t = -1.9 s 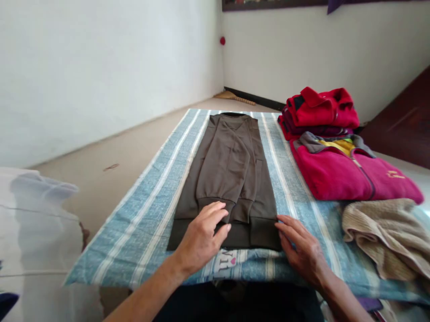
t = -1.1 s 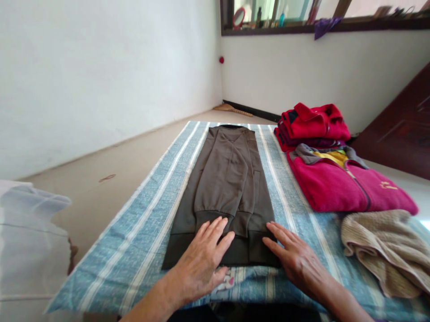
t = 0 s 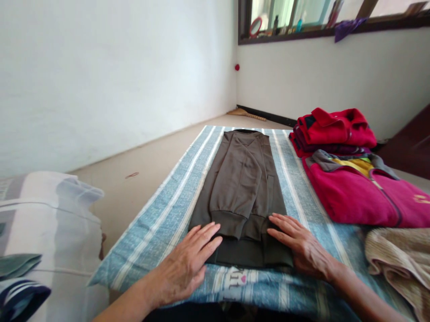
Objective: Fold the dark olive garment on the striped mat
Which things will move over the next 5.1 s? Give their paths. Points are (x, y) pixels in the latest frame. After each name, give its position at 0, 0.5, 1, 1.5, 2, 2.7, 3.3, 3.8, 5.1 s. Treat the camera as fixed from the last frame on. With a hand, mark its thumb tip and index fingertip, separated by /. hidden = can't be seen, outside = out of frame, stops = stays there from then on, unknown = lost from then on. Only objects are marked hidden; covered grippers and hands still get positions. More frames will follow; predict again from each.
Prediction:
dark olive jacket: (242, 191) (242, 191) (242, 191) (242, 191) (242, 191) (241, 168) stops
left hand: (196, 265)/(224, 241) (160, 259)/(200, 237) (183, 218)/(207, 215) (180, 223)/(209, 212) (196, 222)/(215, 212) (218, 147)/(220, 153) (215, 162)/(218, 163) (216, 163)/(217, 164) (218, 155)/(217, 154)
right hand: (291, 247)/(266, 233) (289, 246)/(263, 232) (284, 245)/(260, 230) (271, 244)/(258, 228) (266, 237)/(258, 229) (269, 149)/(262, 153) (262, 160)/(262, 159) (262, 161)/(263, 160) (260, 157)/(259, 154)

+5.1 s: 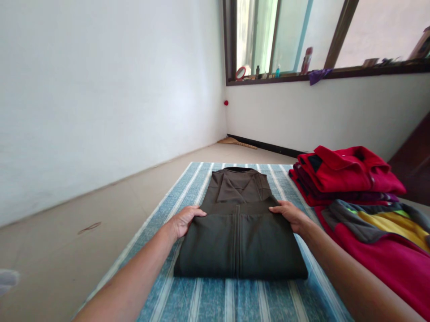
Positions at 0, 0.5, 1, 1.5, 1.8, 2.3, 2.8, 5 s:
dark olive jacket: (240, 225) (241, 222) (243, 224) (244, 225) (244, 224) (243, 223) (243, 223) (252, 230)
left hand: (209, 215)/(207, 210) (203, 221)/(199, 225) (186, 263)/(185, 251) (184, 273)/(187, 257) (185, 273)/(187, 259) (187, 279)/(190, 246) (191, 271)/(194, 241) unknown
right hand: (268, 212)/(266, 206) (292, 226)/(295, 219) (306, 279)/(304, 253) (305, 275)/(306, 258) (305, 275)/(307, 262) (305, 272)/(307, 262) (303, 268)/(307, 261) (202, 274)/(201, 256)

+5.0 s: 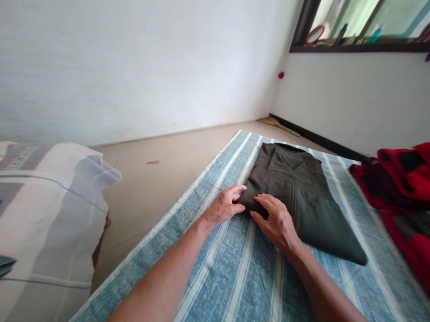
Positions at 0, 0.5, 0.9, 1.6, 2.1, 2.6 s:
dark olive jacket: (297, 199) (297, 199) (297, 199) (298, 198) (302, 189) (306, 186)
right hand: (254, 212)/(253, 199) (254, 211)/(253, 200) (254, 211)/(253, 200) (258, 212)/(254, 194) (278, 194)/(274, 183) (290, 187)/(287, 183)

